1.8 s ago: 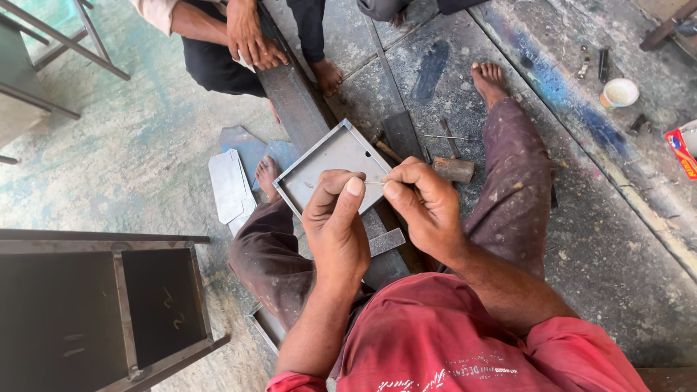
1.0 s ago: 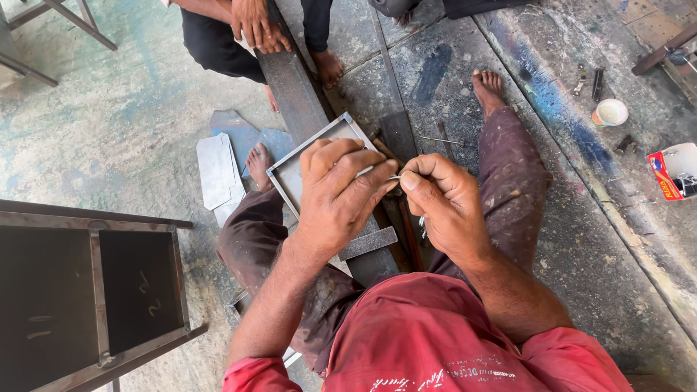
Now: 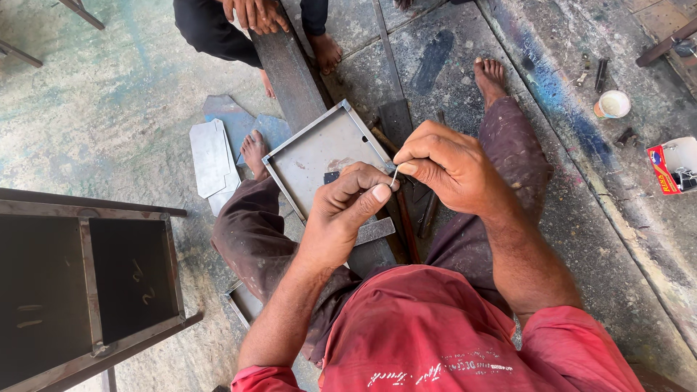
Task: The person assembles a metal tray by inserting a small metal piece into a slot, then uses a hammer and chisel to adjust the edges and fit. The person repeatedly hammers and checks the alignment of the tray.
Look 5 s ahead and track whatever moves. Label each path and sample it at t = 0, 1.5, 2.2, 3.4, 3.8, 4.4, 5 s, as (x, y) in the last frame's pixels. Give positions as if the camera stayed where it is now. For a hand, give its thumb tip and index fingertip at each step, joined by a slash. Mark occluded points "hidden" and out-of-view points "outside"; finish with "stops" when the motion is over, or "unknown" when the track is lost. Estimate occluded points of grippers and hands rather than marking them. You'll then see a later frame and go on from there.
small metal keys on a ring: (395, 174) (378, 192) (384, 197) (384, 212) (394, 203) stops
left hand: (385, 193)/(392, 194) (376, 195)/(376, 184) (389, 205)/(372, 205) (377, 222)/(372, 210) (366, 215)/(365, 212) (390, 218)/(384, 210) (350, 203)/(353, 200)
right hand: (402, 168)/(404, 158) (387, 197)/(387, 192) (395, 197)/(391, 189) (399, 212)/(395, 204) (410, 203)/(409, 194) (410, 200)/(408, 193) (416, 207)/(416, 207)

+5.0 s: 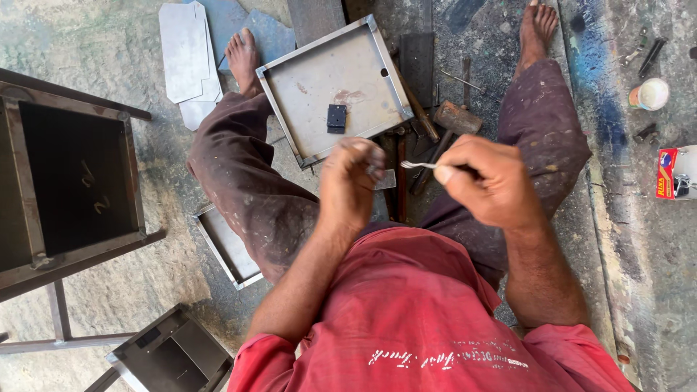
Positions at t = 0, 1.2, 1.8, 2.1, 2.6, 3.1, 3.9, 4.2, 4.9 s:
small metal keys on a ring: (420, 166) (436, 154) (420, 155) (400, 145) (378, 153) (399, 184) (399, 186) (398, 175) (393, 171)
left hand: (361, 149)/(365, 146) (404, 169)/(419, 157) (415, 157)/(424, 125) (407, 155)/(422, 127) (382, 151)/(399, 152) (391, 205)/(396, 223) (389, 204)/(393, 220) (381, 187)/(386, 190) (385, 172)/(390, 172)
right hand: (440, 169)/(441, 169) (459, 149)/(458, 151) (444, 151)/(437, 152) (424, 148)/(421, 149) (413, 166)/(410, 154) (425, 192)/(388, 156) (416, 179)/(413, 172) (411, 169)/(418, 165) (399, 169)/(410, 169)

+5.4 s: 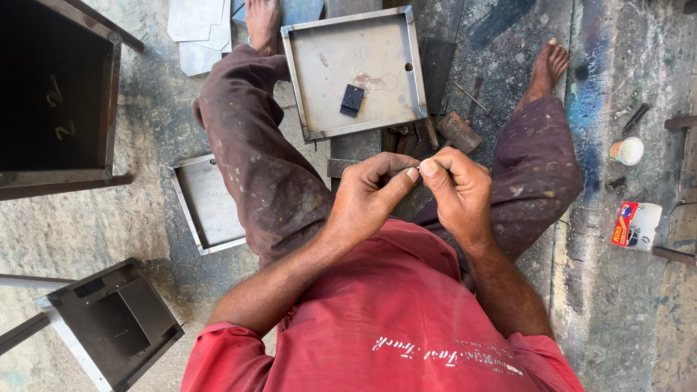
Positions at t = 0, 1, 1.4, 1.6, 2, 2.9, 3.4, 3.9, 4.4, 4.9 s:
small metal keys on a ring: (419, 167) (414, 166) (409, 159) (411, 156) (413, 155) (405, 156) (407, 169) (408, 168) (410, 175) (411, 176)
left hand: (414, 174)/(417, 166) (402, 166)/(409, 168) (401, 162)/(404, 165) (401, 158)/(401, 162) (407, 155)/(405, 157) (398, 157)/(395, 159) (394, 167)/(397, 171) (394, 168)/(397, 172) (402, 176)/(400, 172) (404, 180)/(398, 177)
right hand: (424, 163)/(426, 173) (425, 172)/(425, 159) (416, 162)/(422, 155) (415, 159)/(423, 155) (418, 157)/(424, 147) (415, 163)/(414, 152) (418, 169)/(416, 163) (418, 173)/(422, 165) (418, 182)/(423, 173) (422, 184)/(423, 175)

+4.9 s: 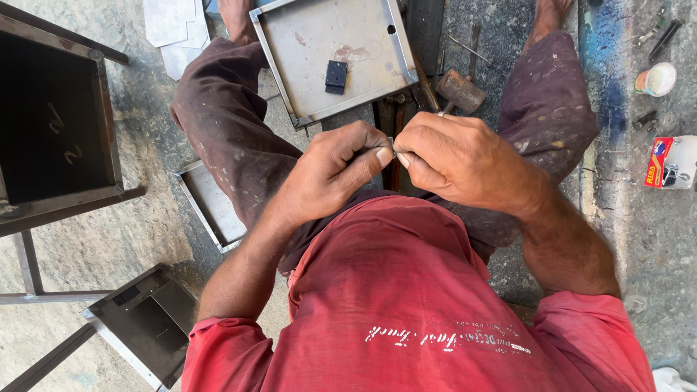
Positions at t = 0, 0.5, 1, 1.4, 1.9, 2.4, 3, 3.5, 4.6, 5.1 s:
small metal keys on a ring: (394, 151) (399, 163) (402, 160) (403, 152) (396, 160) (421, 179) (378, 181) (354, 183) stops
shallow metal tray with keyhole and slot: (334, 51) (334, 51) (334, 51) (334, 51) (334, 51) (334, 51) (334, 51) (334, 51) outside outside
small black lock: (335, 76) (335, 76) (335, 76) (335, 76) (335, 76) (335, 76) (337, 78) (339, 79) (317, 1) (315, 22)
left hand: (387, 157)/(383, 154) (383, 159)/(385, 167) (380, 163)/(377, 171) (377, 155)/(378, 161) (369, 163)/(368, 170) (411, 184)/(414, 179) (332, 95)/(333, 70) (337, 96)/(336, 68) (331, 32)/outside (339, 45)/(328, 11)
right hand: (407, 158)/(406, 149) (419, 162)/(412, 157) (428, 159)/(424, 155) (430, 140)/(419, 142) (415, 163)/(416, 154) (383, 143)/(364, 163) (363, 171)/(363, 168) (358, 185)/(362, 179) (425, 43)/(446, 24) (346, 111)/(379, 41)

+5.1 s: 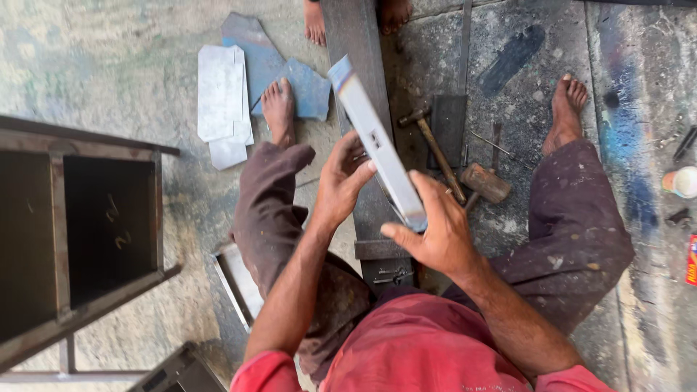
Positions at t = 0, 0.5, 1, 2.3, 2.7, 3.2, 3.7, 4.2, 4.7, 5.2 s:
shallow metal tray with keyhole and slot: (379, 147) (342, 168) (335, 177) (333, 175) (331, 175) (341, 180) (368, 167) (383, 155) (466, 122) (465, 124)
small black lock: (357, 156) (343, 173) (329, 190) (327, 191) (325, 192) (344, 184) (371, 171) (371, 153) (373, 189) hidden
left hand: (375, 165)/(365, 133) (345, 181)/(331, 153) (329, 200)/(316, 180) (326, 201)/(312, 186) (324, 199)/(312, 187) (353, 205)/(336, 180) (386, 202)/(377, 164) (392, 179)/(378, 141) (374, 209)/(364, 185) (367, 204)/(356, 187)
right hand: (384, 232)/(415, 174) (357, 239)/(371, 181) (355, 246)/(362, 192) (352, 246)/(363, 192) (349, 249)/(363, 194) (365, 258)/(379, 197) (380, 254)/(393, 204) (394, 238)/(405, 219) (474, 211)/(486, 189) (495, 201)/(498, 173)

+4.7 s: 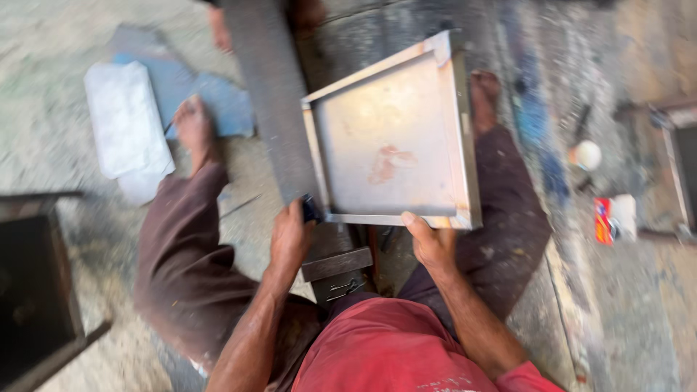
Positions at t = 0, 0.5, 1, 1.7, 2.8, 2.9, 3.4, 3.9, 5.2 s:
shallow metal tray with keyhole and slot: (388, 136) (382, 135) (370, 139) (190, 108) (252, 93) (251, 87) (246, 65) (258, 65) (259, 61)
small hammer with reddish handle: (371, 228) (371, 228) (371, 228) (371, 228) (374, 196) (375, 195) (366, 118) (318, 94) (316, 123)
left hand: (316, 226)/(301, 203) (308, 221)/(294, 205) (269, 192)/(288, 172) (172, 167)/(145, 126) (255, 115)/(211, 67) (254, 102)/(209, 48) (260, 99)/(213, 34) (282, 93)/(225, 20) (281, 93)/(226, 16)
right hand: (411, 219)/(419, 195) (428, 206)/(428, 176) (411, 208)/(404, 181) (372, 179)/(380, 168) (372, 205)/(359, 181) (370, 203)/(365, 179) (352, 142)/(357, 136) (341, 126)/(341, 95) (344, 155)/(334, 128)

